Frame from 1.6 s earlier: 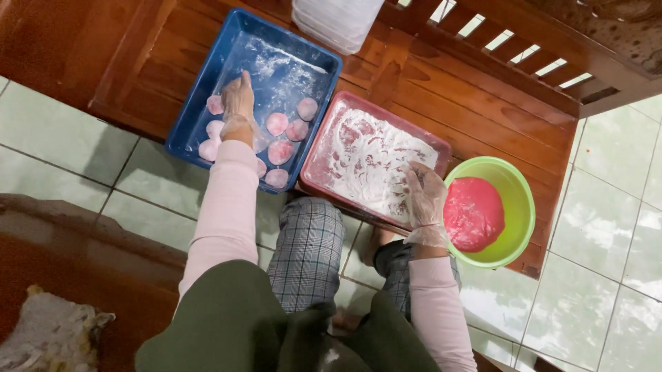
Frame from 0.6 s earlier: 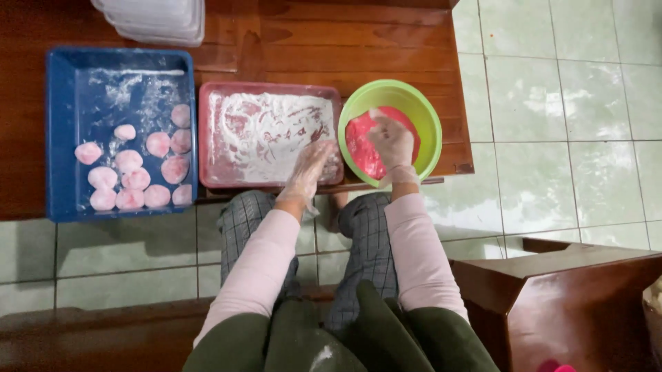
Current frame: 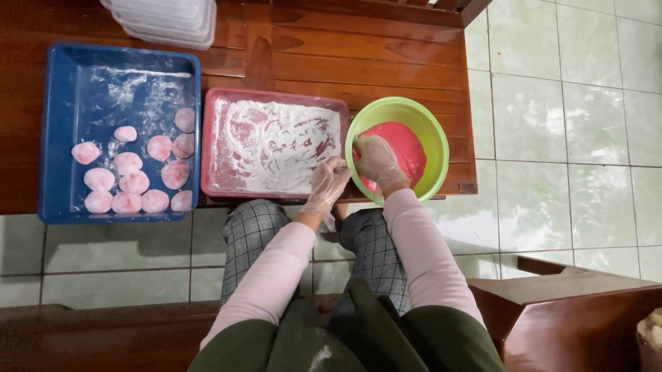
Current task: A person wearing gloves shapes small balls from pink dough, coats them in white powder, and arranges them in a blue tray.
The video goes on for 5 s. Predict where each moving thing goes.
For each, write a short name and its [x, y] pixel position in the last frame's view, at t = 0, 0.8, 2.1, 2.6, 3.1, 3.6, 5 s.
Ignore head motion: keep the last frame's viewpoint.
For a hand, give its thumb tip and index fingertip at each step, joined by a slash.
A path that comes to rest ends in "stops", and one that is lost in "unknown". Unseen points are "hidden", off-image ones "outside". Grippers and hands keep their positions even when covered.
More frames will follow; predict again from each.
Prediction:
piece of pink dough: hidden hidden [375, 149] [406, 136] [387, 137] [303, 161] [294, 181]
left hand: [353, 167]/[348, 166] [347, 163]/[346, 164] [379, 159]/[368, 132] [369, 164]/[367, 155] [359, 147]/[359, 128] [295, 153]/[302, 146] [289, 177]/[296, 174]
right hand: [353, 160]/[358, 156] [356, 161]/[354, 162] [371, 141]/[370, 144] [405, 139]/[406, 134] [389, 147]/[392, 132] [349, 155]/[338, 142] [298, 172]/[304, 153]

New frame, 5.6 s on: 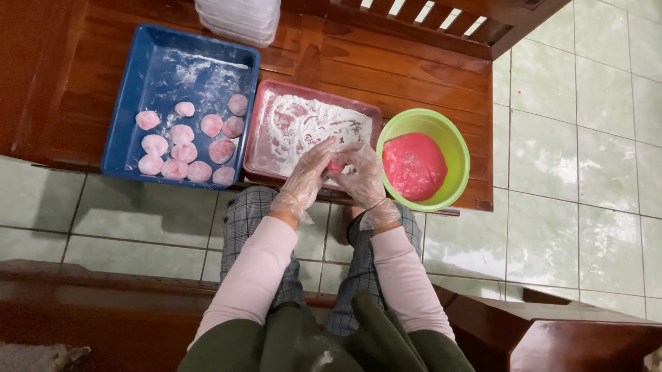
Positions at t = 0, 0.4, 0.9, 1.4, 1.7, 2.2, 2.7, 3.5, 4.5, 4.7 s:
piece of pink dough: [334, 165] [321, 161] [349, 172] [365, 181] [374, 185] [375, 178] [365, 168] [348, 152] [343, 155] [348, 153]
left hand: [330, 154]/[334, 141] [319, 148]/[326, 150] [354, 163]/[355, 160] [379, 182]/[386, 179] [379, 177]/[387, 173] [384, 162]/[389, 171] [347, 130]/[356, 128] [334, 139]/[346, 139] [343, 151]/[339, 158] [339, 145]/[339, 156]
right hand: [328, 171]/[335, 165] [394, 140]/[401, 135] [380, 158]/[378, 151] [398, 160]/[392, 155] [400, 155]/[404, 149] [422, 136]/[428, 132] [336, 151]/[335, 144] [344, 150]/[350, 153] [338, 158]/[342, 153] [354, 151]/[356, 153]

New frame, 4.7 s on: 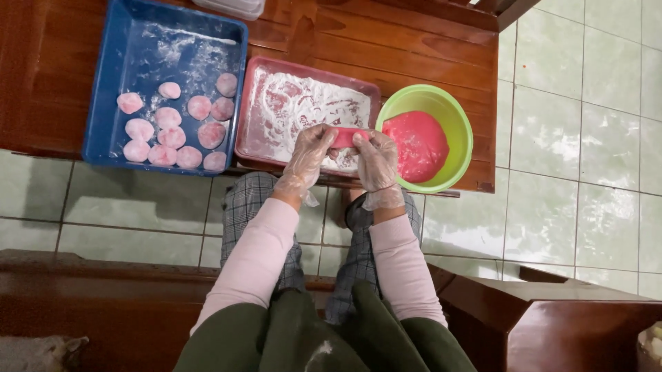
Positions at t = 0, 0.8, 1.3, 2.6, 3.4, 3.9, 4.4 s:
left hand: [337, 128]/[337, 140] [338, 130]/[346, 134] [350, 142]/[353, 146] [346, 132]/[351, 141] [357, 135]/[358, 126] [336, 133]/[336, 132] [334, 130]/[332, 130]
right hand: [353, 133]/[355, 136] [363, 147]/[357, 129] [333, 155]/[341, 138] [342, 140]/[346, 128] [342, 137]/[355, 122] [344, 137]/[346, 134] [372, 133]/[378, 136]

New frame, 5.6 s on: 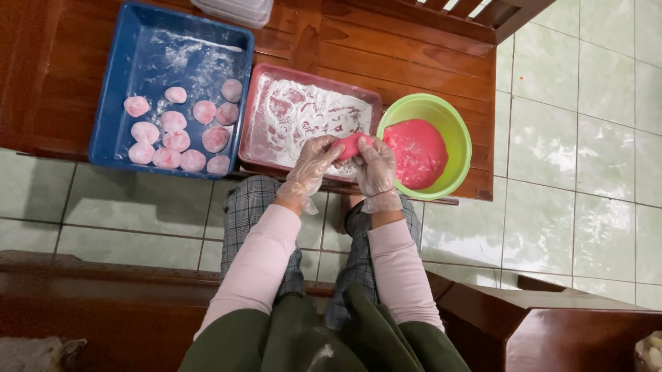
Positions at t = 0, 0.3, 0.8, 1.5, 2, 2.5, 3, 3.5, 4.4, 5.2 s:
piece of pink dough: [352, 145] [356, 144] [349, 137] [347, 149] [350, 145] [352, 139] [348, 141] [337, 141] [349, 148] [350, 141]
left hand: [345, 143]/[346, 149] [340, 143]/[341, 145] [347, 137]/[350, 145] [345, 141]/[349, 148] [343, 141]/[344, 149] [331, 132]/[336, 139] [352, 144]/[349, 144] [342, 136]/[343, 135] [341, 145]/[343, 150] [352, 142]/[354, 151]
right hand: [361, 137]/[360, 143] [381, 135]/[384, 144] [352, 144]/[353, 126] [331, 157]/[339, 128] [337, 142]/[338, 137] [379, 134]/[382, 142] [343, 145]/[347, 132] [350, 145]/[365, 115] [360, 143]/[365, 139] [355, 141]/[354, 135]

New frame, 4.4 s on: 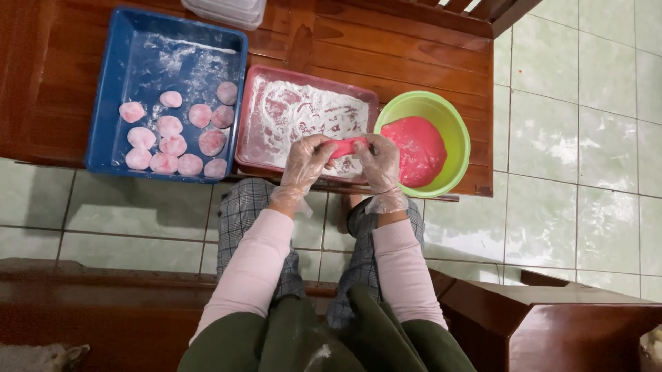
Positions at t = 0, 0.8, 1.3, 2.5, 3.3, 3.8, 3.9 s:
right hand: [355, 141]/[361, 137] [350, 139]/[349, 134] [344, 142]/[350, 125] [332, 148]/[340, 140] [345, 153]/[345, 138] [333, 155]/[340, 131] [329, 153]/[336, 132]

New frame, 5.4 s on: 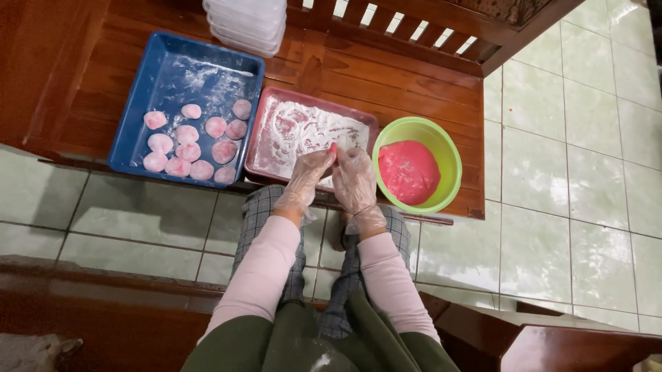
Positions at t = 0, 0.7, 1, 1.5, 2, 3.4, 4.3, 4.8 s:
piece of pink dough: [333, 150] [339, 161] [335, 158] [343, 158] [333, 155] [345, 157] [338, 155] [334, 158]
right hand: [336, 170]/[334, 154] [340, 161]/[339, 160] [350, 156]/[348, 157] [350, 154]/[360, 151] [338, 162]/[338, 154] [367, 153]/[365, 159] [330, 161]/[340, 149] [334, 160]/[335, 151]

